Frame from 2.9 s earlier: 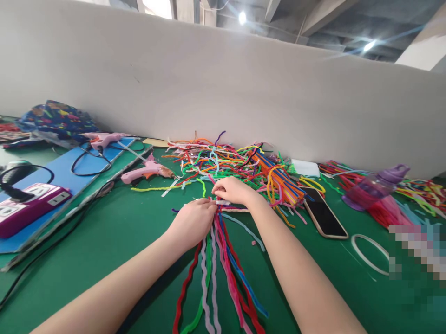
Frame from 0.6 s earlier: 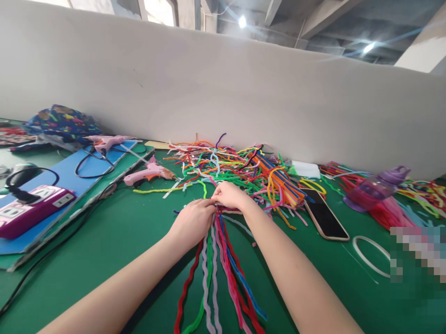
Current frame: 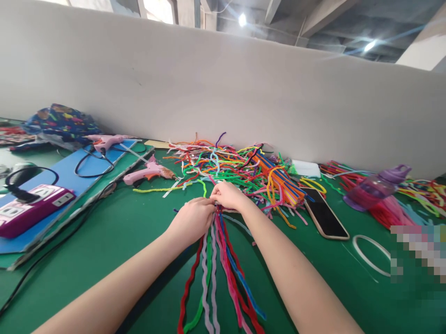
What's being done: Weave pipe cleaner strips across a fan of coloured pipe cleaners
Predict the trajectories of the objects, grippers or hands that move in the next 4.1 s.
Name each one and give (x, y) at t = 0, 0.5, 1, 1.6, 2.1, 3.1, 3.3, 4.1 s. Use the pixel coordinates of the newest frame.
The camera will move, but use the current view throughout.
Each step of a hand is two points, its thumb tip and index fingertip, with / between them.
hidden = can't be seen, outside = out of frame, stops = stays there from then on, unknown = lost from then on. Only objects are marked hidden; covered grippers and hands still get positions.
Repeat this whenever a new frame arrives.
right hand: (213, 199)/(212, 202) (214, 191)/(214, 196) (217, 199)/(215, 202) (212, 197)/(213, 200) (217, 190)/(216, 192) (219, 199)/(221, 200) (218, 196)/(219, 200) (226, 199)/(223, 199)

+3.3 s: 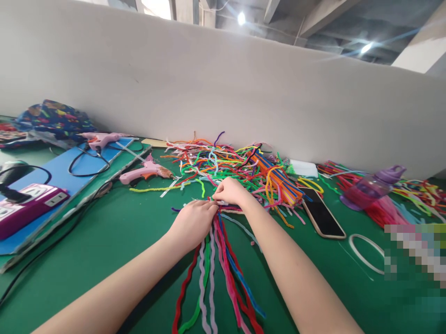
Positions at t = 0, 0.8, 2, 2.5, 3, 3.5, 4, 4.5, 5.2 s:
right hand: (217, 196)/(218, 200) (225, 199)/(222, 199) (226, 199)/(225, 201) (225, 203)/(224, 198) (224, 191)/(223, 192) (225, 199)/(222, 202) stops

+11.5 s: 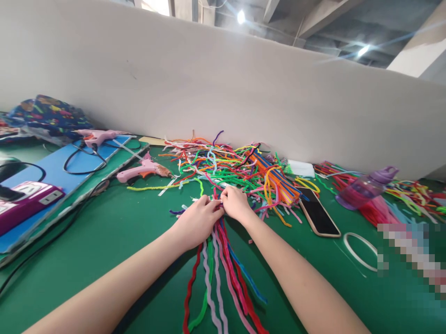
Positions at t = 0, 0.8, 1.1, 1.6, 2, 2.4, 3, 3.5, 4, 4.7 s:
left hand: (213, 218)/(223, 213) (214, 211)/(223, 205) (213, 213)/(223, 206) (214, 213)/(225, 207) (210, 213)/(226, 207) (212, 214)/(226, 206) (212, 211)/(227, 201) (221, 211)/(225, 200) (219, 215)/(224, 199) (219, 217)/(226, 201)
right hand: (224, 195)/(222, 198) (225, 198)/(224, 200) (225, 197)/(223, 199) (223, 197)/(222, 199) (224, 197)/(222, 199) (225, 192)/(224, 195) (223, 213)/(227, 216) (222, 222)/(222, 223) (226, 226)/(228, 224) (229, 228)/(230, 228)

